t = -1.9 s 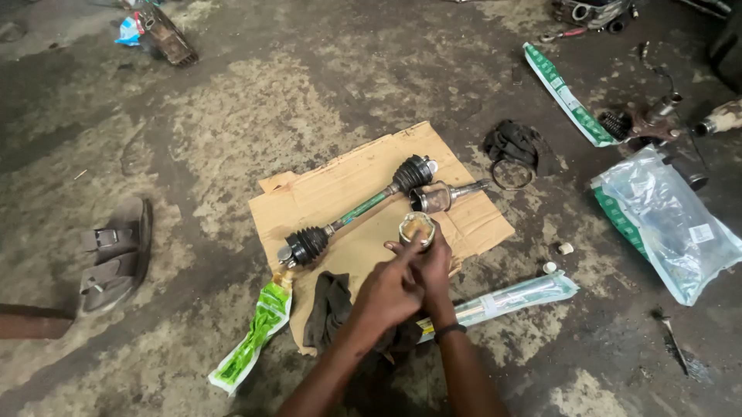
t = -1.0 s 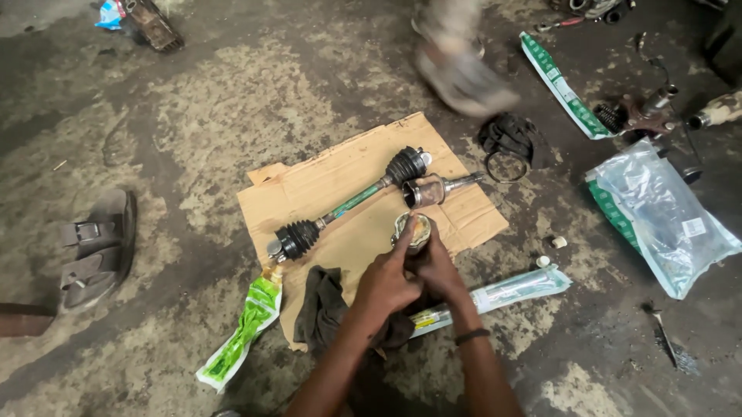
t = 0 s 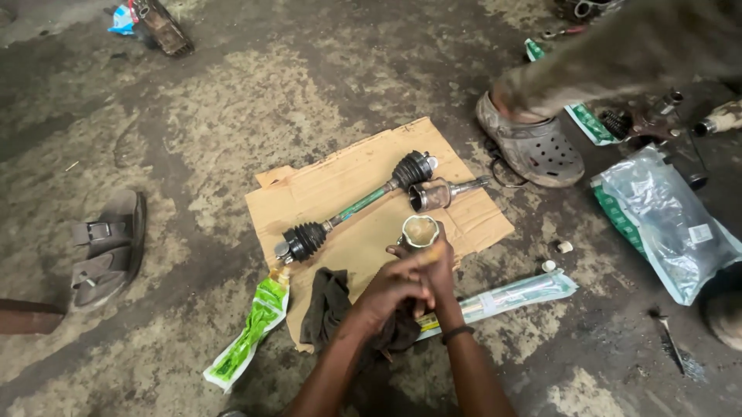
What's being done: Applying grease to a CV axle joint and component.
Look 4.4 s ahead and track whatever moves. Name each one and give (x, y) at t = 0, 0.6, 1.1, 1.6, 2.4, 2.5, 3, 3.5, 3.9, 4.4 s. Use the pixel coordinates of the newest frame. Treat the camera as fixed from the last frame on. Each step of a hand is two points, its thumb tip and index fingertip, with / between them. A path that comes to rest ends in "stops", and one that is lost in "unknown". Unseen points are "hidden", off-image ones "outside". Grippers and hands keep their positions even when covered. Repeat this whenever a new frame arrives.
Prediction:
left hand: (427, 291)/(438, 250) (401, 274)/(402, 219) (413, 290)/(385, 221) (411, 286)/(413, 210) (413, 310)/(420, 233) (420, 303)/(426, 235) (429, 291)/(402, 222) (441, 293)/(410, 225) (419, 269)/(409, 217) (434, 288)/(433, 234)
right hand: (424, 233)/(419, 225) (403, 234)/(415, 223) (398, 245)/(426, 223) (404, 247)/(433, 219) (400, 249)/(420, 213) (399, 250)/(417, 219) (411, 256)/(413, 221) (413, 235)/(425, 222) (409, 251)/(419, 221) (413, 238)/(419, 218)

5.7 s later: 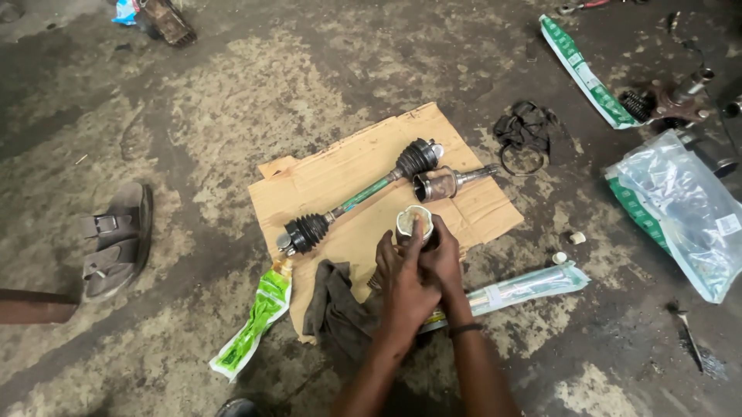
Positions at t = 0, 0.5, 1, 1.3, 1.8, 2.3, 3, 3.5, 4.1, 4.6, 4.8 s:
grease-filled CV joint housing: (414, 225) (429, 232) (429, 232) (429, 232) (429, 232) (429, 232) (429, 232) (429, 232) (429, 232) (417, 228) (373, 189)
rusty CV joint housing with splined shaft: (443, 183) (443, 183) (442, 191) (463, 190) (490, 184) (495, 185) (516, 191) (517, 198) (518, 213) (505, 203) (487, 183)
left hand: (433, 277)/(419, 221) (356, 246)/(365, 194) (350, 221)/(376, 200) (427, 242)/(420, 169) (469, 216)/(462, 159) (471, 258)/(485, 201) (493, 210)/(489, 207) (416, 246)/(480, 228) (443, 245)/(386, 216) (433, 242)/(376, 199) (388, 195)/(317, 162)
right hand: (402, 247)/(416, 219) (434, 249)/(436, 210) (446, 210)/(444, 165) (466, 209)/(465, 170) (483, 202)/(501, 163) (487, 204)/(509, 164) (498, 214)/(528, 165) (492, 225)/(521, 179) (493, 228)/(524, 201) (472, 204)/(504, 189) (455, 190)/(488, 170)

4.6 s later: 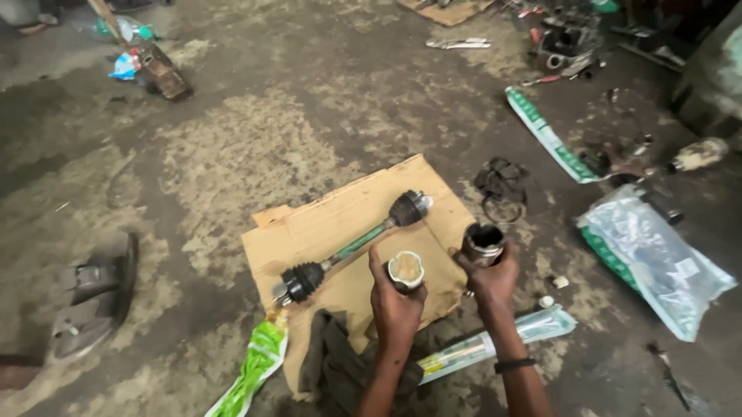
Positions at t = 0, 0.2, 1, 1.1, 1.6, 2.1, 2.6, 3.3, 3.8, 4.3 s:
grease-filled CV joint housing: (405, 271) (362, 234) (315, 229) stops
rusty CV joint housing with splined shaft: (483, 246) (467, 228) (388, 272) (384, 282) (392, 293) (369, 301) stops
green grease pouch: (255, 370) (255, 370) (255, 370) (255, 370) (245, 368) (300, 265) (331, 316) (411, 361) (418, 411) (327, 388)
left hand: (420, 283)/(367, 243) (378, 239)/(312, 210) (288, 259)/(261, 235) (253, 299)/(205, 262) (262, 372)/(220, 316) (325, 243)/(305, 198) (331, 316)/(339, 265) (363, 384)/(368, 310) (387, 409)/(375, 348) (310, 393)/(296, 327)
right hand: (454, 247)/(481, 233) (438, 234)/(466, 216) (388, 291)/(378, 258) (390, 302)/(378, 265) (404, 319)/(393, 265) (352, 278)/(358, 267) (336, 327)/(343, 319) (407, 368)/(419, 346) (400, 406)/(420, 382) (327, 404)/(342, 364)

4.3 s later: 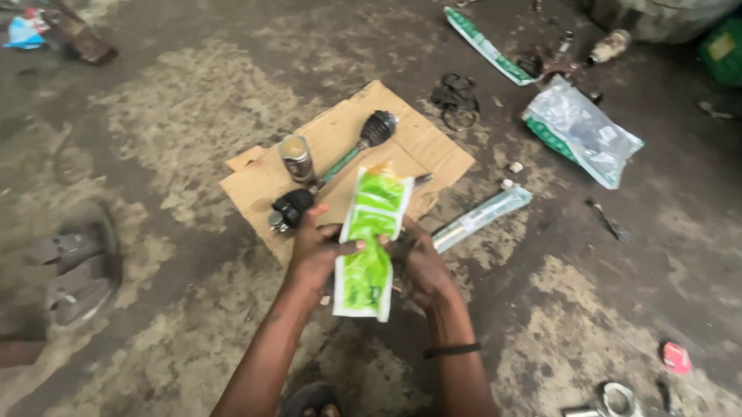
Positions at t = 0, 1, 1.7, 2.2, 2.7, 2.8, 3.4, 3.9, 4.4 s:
green grease pouch: (371, 242) (188, 264) (170, 280) (187, 270) (202, 251) (201, 249) (200, 262) (196, 232) (204, 253)
left hand: (359, 246)/(330, 206) (229, 277)/(192, 247) (232, 313)/(158, 286) (237, 332)/(168, 301) (243, 299)/(161, 278) (240, 290)/(160, 281) (248, 298)/(173, 256) (235, 267)/(159, 250) (241, 288)/(168, 274)
right hand: (381, 239)/(382, 216) (260, 285)/(267, 277) (247, 290)/(246, 271) (234, 390)/(235, 347) (223, 372)/(238, 342) (227, 369)/(238, 344) (223, 369)/(236, 342) (229, 345)/(237, 311) (235, 369)/(248, 333)

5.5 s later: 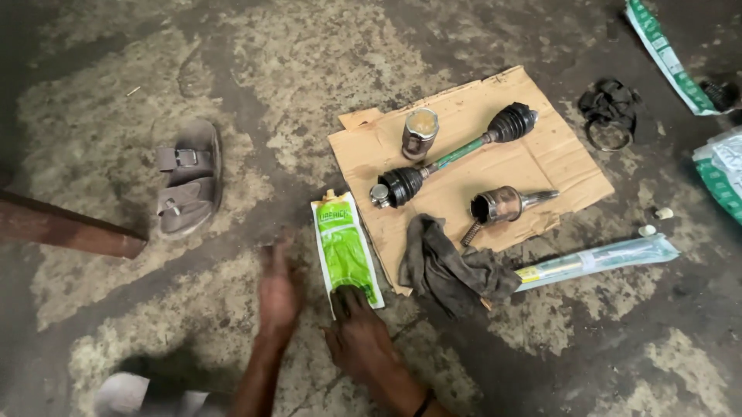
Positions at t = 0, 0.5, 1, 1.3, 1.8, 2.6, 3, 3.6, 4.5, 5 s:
green grease pouch: (345, 251) (348, 252) (345, 259) (350, 262) (341, 245) (334, 247) (331, 246) (335, 241) (328, 240) (328, 245)
left hand: (293, 272)/(279, 231) (334, 266)/(282, 213) (347, 286)/(292, 234) (351, 284)/(299, 218) (348, 300)/(305, 224) (355, 280)/(294, 230) (356, 287)/(292, 228) (352, 268)/(292, 217) (356, 262)/(284, 220) (348, 256)/(289, 221)
right hand: (327, 332)/(336, 297) (325, 331)/(330, 306) (317, 364)/(339, 316) (310, 363)/(333, 326) (307, 362)/(331, 316) (319, 352)/(334, 318) (342, 334)/(357, 308) (341, 323)/(356, 319) (353, 303)/(348, 293) (352, 296)/(354, 287)

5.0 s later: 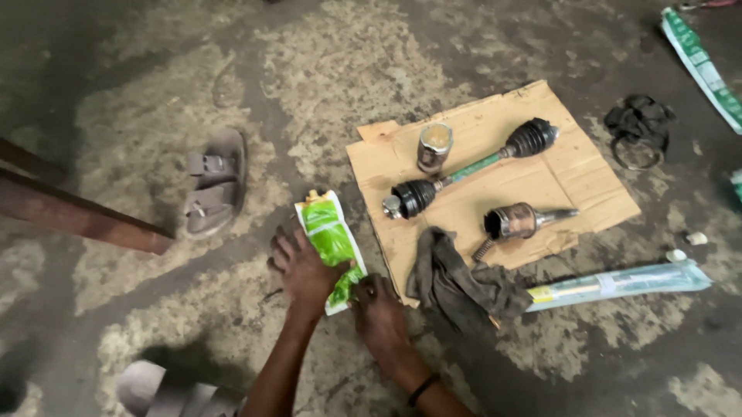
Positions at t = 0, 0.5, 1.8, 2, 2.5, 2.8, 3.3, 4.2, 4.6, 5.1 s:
green grease pouch: (333, 248) (334, 241) (345, 224) (350, 226) (350, 228) (351, 232) (343, 230) (343, 228) (344, 241) (346, 223)
left hand: (352, 260)/(297, 223) (353, 284)/(300, 226) (349, 233)/(288, 193) (356, 237)/(298, 194) (361, 236)/(309, 189) (341, 264)/(287, 215) (352, 264)/(299, 206) (367, 236)/(306, 188) (332, 262)/(287, 216) (361, 251)/(311, 195)
right hand: (352, 300)/(355, 291) (346, 292)/(358, 290) (326, 292)/(341, 293) (326, 295)/(333, 297) (320, 302)/(330, 300) (316, 301)/(333, 301) (319, 302)/(329, 299) (318, 303)/(324, 302) (307, 309)/(328, 310) (315, 296)/(318, 288)

